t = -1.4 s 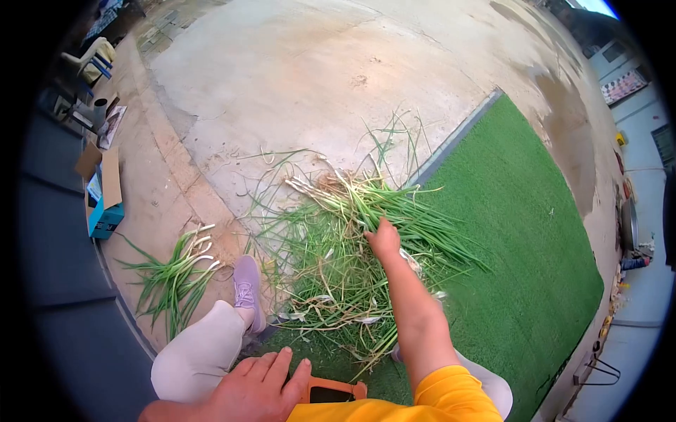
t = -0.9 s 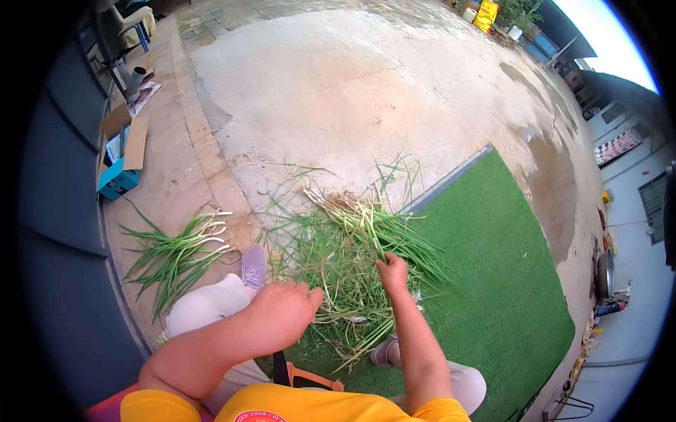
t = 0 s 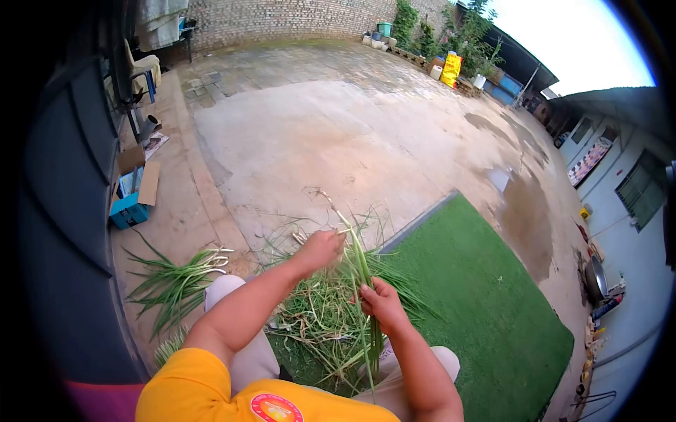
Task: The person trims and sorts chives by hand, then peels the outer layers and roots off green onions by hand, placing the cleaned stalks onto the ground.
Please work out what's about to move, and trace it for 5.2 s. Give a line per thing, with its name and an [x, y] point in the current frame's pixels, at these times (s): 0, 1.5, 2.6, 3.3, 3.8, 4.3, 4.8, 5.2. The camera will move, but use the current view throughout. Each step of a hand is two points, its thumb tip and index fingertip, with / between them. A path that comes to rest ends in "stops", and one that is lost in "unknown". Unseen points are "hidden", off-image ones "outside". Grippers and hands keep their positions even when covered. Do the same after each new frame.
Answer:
small bunch of green onions: [363, 272] [427, 275] [361, 269] [377, 283] [384, 289] [380, 292] [344, 279] [335, 278]
left hand: [343, 235]/[340, 246] [292, 234]/[289, 236] [323, 227]/[322, 231] [321, 233]/[328, 224] [326, 272]/[336, 270] [302, 220]/[303, 229] [337, 238]/[347, 247] [303, 200]/[317, 202]
right hand: [361, 288]/[356, 286] [429, 290]/[418, 288] [353, 289]/[355, 291] [367, 299]/[369, 301] [375, 303]/[378, 305] [368, 304]/[370, 305] [343, 302]/[343, 305] [336, 308]/[335, 315]

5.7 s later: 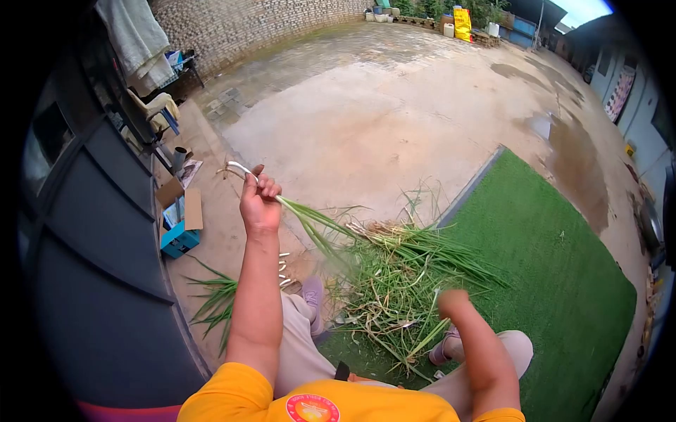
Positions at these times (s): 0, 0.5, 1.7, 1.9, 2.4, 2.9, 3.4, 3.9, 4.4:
small bunch of green onions: [306, 218] [327, 237] [247, 276] hidden hidden hidden hidden hidden hidden
thick bunch of green onions: hidden hidden [353, 208] [353, 208] [367, 223] [326, 187] [347, 256] [373, 252] [370, 246]
left hand: [249, 173]/[261, 167] [260, 177]/[272, 173] [270, 271]/[263, 258] [284, 268]/[282, 256] [305, 273]/[307, 265] [355, 232]/[355, 219] [361, 203]/[367, 207] [390, 213]/[386, 220] [352, 190]/[350, 200]
right hand: [437, 309]/[440, 301] [356, 284]/[359, 282] [415, 272]/[417, 273] [404, 246]/[406, 246] [389, 258]/[391, 253] [372, 242]/[376, 235] [396, 246]/[395, 231] [400, 279]/[402, 265] [415, 271]/[411, 259]

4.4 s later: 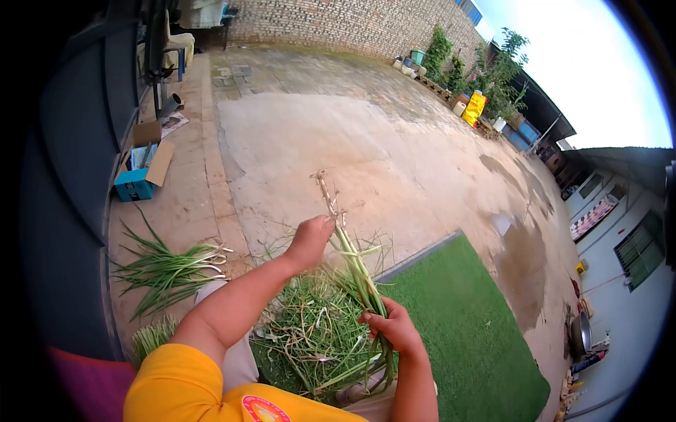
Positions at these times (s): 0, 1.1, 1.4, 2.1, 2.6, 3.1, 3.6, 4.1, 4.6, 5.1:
thick bunch of green onions: [365, 287] [486, 339] [454, 326] [433, 322] [390, 328] [393, 326] [437, 323] [456, 304] [386, 296] [409, 306]
left hand: [335, 225]/[328, 232] [327, 250]/[325, 255] [369, 270]/[369, 252] [300, 201]/[300, 204] [345, 311]/[346, 304] [344, 265]/[335, 265] [274, 176]/[269, 185] [328, 245]/[329, 233] [352, 239]/[350, 250] [339, 244]/[345, 232]
right hand: [366, 316]/[365, 305] [439, 341]/[439, 338] [410, 335]/[412, 331] [383, 334]/[393, 331] [364, 335]/[365, 337] [376, 338]/[378, 320] [395, 341]/[401, 337] [425, 308]/[405, 309] [391, 302]/[364, 305] [386, 309]/[364, 318]

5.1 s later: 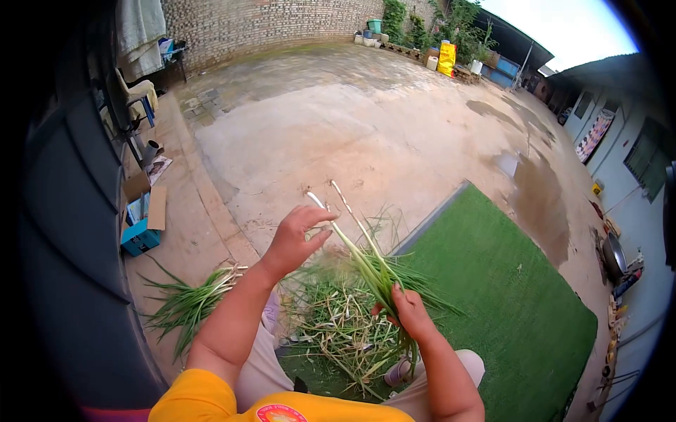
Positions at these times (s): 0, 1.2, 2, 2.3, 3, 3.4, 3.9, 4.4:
thick bunch of green onions: [382, 283] [388, 293] [415, 268] [394, 276] [406, 267] [380, 280] [330, 261] [301, 251]
left hand: [325, 231]/[328, 217] [225, 180]/[230, 186] [324, 219]/[327, 222] [348, 221]/[351, 232] [320, 202]/[316, 201] [366, 235]/[376, 236] [277, 190]/[282, 188] [205, 183]/[215, 177]
right hand: [395, 284]/[376, 298] [411, 300]/[391, 314] [431, 283]/[410, 299] [415, 286]/[393, 305] [419, 285]/[401, 297] [397, 286]/[375, 302] [377, 309]/[369, 309] [389, 309]/[385, 302]

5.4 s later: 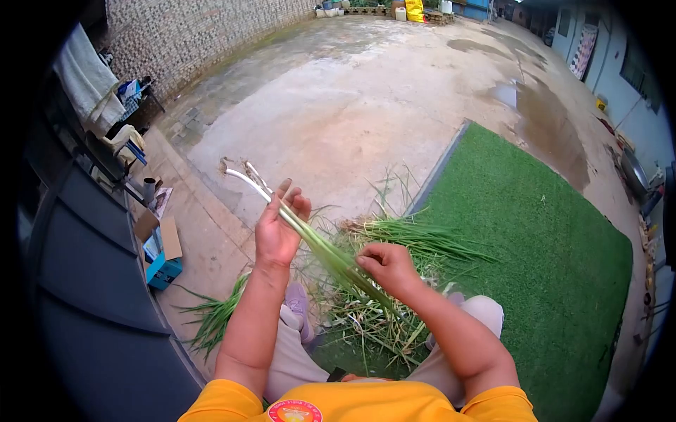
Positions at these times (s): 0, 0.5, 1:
thick bunch of green onions: [327, 253] [322, 240] [280, 249]
left hand: [274, 195]/[288, 183] [254, 196]/[262, 190] [228, 197]/[237, 190]
right hand: [358, 265]/[357, 257] [373, 242]/[375, 243] [426, 232]/[427, 220]

